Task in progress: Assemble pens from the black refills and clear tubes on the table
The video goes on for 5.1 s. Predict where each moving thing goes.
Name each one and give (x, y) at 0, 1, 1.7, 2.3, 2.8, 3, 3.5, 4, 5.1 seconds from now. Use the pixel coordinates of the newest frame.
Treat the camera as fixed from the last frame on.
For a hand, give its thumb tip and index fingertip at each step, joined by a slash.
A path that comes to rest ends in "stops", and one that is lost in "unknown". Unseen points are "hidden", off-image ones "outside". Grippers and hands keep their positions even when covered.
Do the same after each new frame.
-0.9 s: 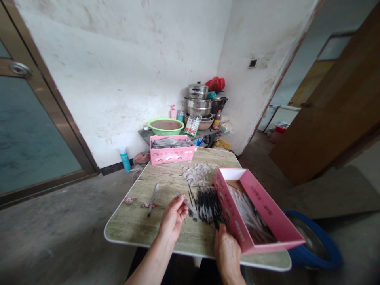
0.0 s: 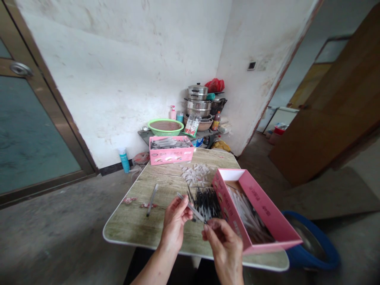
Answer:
clear pen tube: (193, 210) (193, 208) (193, 207) (193, 207) (193, 207) (193, 207) (201, 211) stops
left hand: (189, 200)/(189, 198) (189, 201)/(188, 197) (189, 200)/(188, 197) (189, 199)/(189, 196) (189, 199)/(189, 196) (189, 200)/(189, 197) (187, 188)/(188, 185) (190, 179)/(191, 179) (186, 183)/(186, 181)
right hand: (208, 228)/(207, 229) (208, 225)/(207, 225) (210, 224)/(208, 226) (211, 222)/(206, 224) (211, 221)/(206, 232) (210, 221)/(206, 234) (209, 223)/(206, 235) (210, 227)/(209, 239) (211, 231)/(206, 236)

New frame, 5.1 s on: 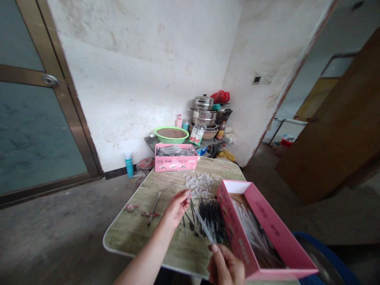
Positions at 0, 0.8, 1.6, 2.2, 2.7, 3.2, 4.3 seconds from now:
clear pen tube: (205, 227) (202, 226) (202, 227) (170, 210) (160, 198) (153, 195) (148, 207)
small clear pen cap: (189, 195) (192, 201) (196, 206) hidden hidden hidden hidden
left hand: (189, 193)/(190, 191) (192, 203)/(194, 200) (196, 204)/(196, 202) (173, 194)/(172, 188) (162, 199)/(163, 196) (153, 197)/(154, 193) (177, 205)/(182, 198)
right hand: (214, 247)/(209, 254) (210, 246)/(208, 244) (211, 246)/(207, 263) (198, 249)/(198, 267) unknown

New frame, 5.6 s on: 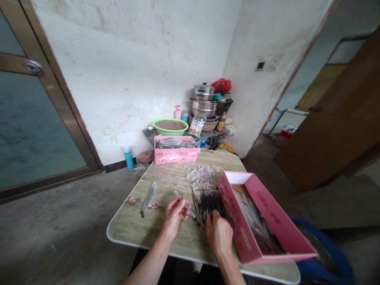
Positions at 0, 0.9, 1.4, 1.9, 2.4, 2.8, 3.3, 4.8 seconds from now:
clear pen tube: (185, 205) (178, 199) (177, 199) (178, 200) stops
left hand: (186, 200)/(187, 202) (178, 197)/(180, 197) (177, 197)/(178, 197) (179, 198)/(181, 200) stops
right hand: (211, 216)/(211, 220) (209, 246)/(213, 264) (208, 247)/(211, 265) (205, 241)/(210, 257) (208, 241)/(213, 254) (207, 243)/(212, 256) (206, 242)/(213, 254) (204, 227)/(199, 230)

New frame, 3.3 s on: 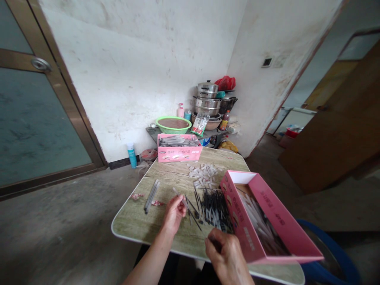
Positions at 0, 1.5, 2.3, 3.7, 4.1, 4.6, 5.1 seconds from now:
clear pen tube: (181, 199) (183, 201) (193, 202) (199, 206) stops
left hand: (183, 196)/(184, 200) (184, 197)/(184, 197) (193, 198)/(195, 201) (204, 206)/(205, 208) stops
right hand: (209, 241)/(216, 253) (207, 226)/(202, 228) (220, 228)/(217, 225) (217, 226)/(217, 223) (220, 224)/(215, 227) (219, 225)/(217, 226) (221, 223)/(215, 232)

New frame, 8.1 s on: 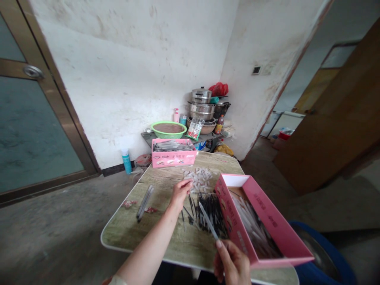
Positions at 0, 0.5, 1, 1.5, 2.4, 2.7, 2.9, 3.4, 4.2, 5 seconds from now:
assembled clear pen: (144, 203) (144, 203) (144, 203) (144, 203) (144, 203) hidden hidden hidden hidden (145, 189)
clear pen tube: (146, 204) (146, 204) (146, 204) (146, 204) (146, 204) hidden hidden hidden hidden (148, 190)
clear pen tube: (208, 222) (202, 223) (202, 222) (202, 223) (194, 220) (177, 209) (168, 204) (152, 194) stops
small clear pen cap: (190, 181) (189, 194) (191, 198) (192, 199) (189, 197) hidden hidden hidden hidden hidden
left hand: (192, 184)/(193, 181) (189, 196)/(190, 193) (192, 199)/(193, 196) (193, 199)/(194, 198) (189, 197)/(192, 194) (159, 184)/(161, 180) (155, 188)/(156, 186) (154, 196)/(153, 187) (153, 196)/(151, 199) (149, 195)/(144, 194)
right hand: (219, 241)/(218, 258) (213, 248)/(210, 256) (213, 247)/(210, 249) (209, 244)/(208, 258) (202, 241)/(194, 249) (201, 246)/(196, 255) stops

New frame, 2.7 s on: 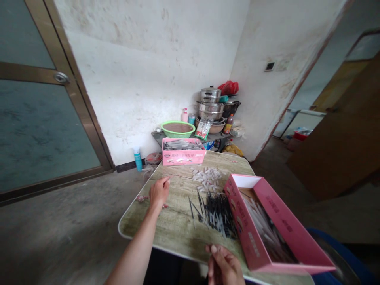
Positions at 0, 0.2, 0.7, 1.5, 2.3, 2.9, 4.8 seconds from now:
assembled clear pen: hidden hidden hidden hidden (157, 185) (154, 185) (148, 194)
clear pen tube: hidden hidden hidden hidden (160, 187) (157, 185) (151, 196)
clear pen tube: (188, 206) (179, 201) (163, 190) (164, 189) (162, 188) (159, 186) (153, 197)
left hand: (170, 181)/(172, 178) (166, 185)/(167, 184) (165, 193)/(164, 184) (164, 193)/(162, 196) (160, 191)/(156, 190) (155, 191)/(153, 191) (189, 193)/(190, 192)

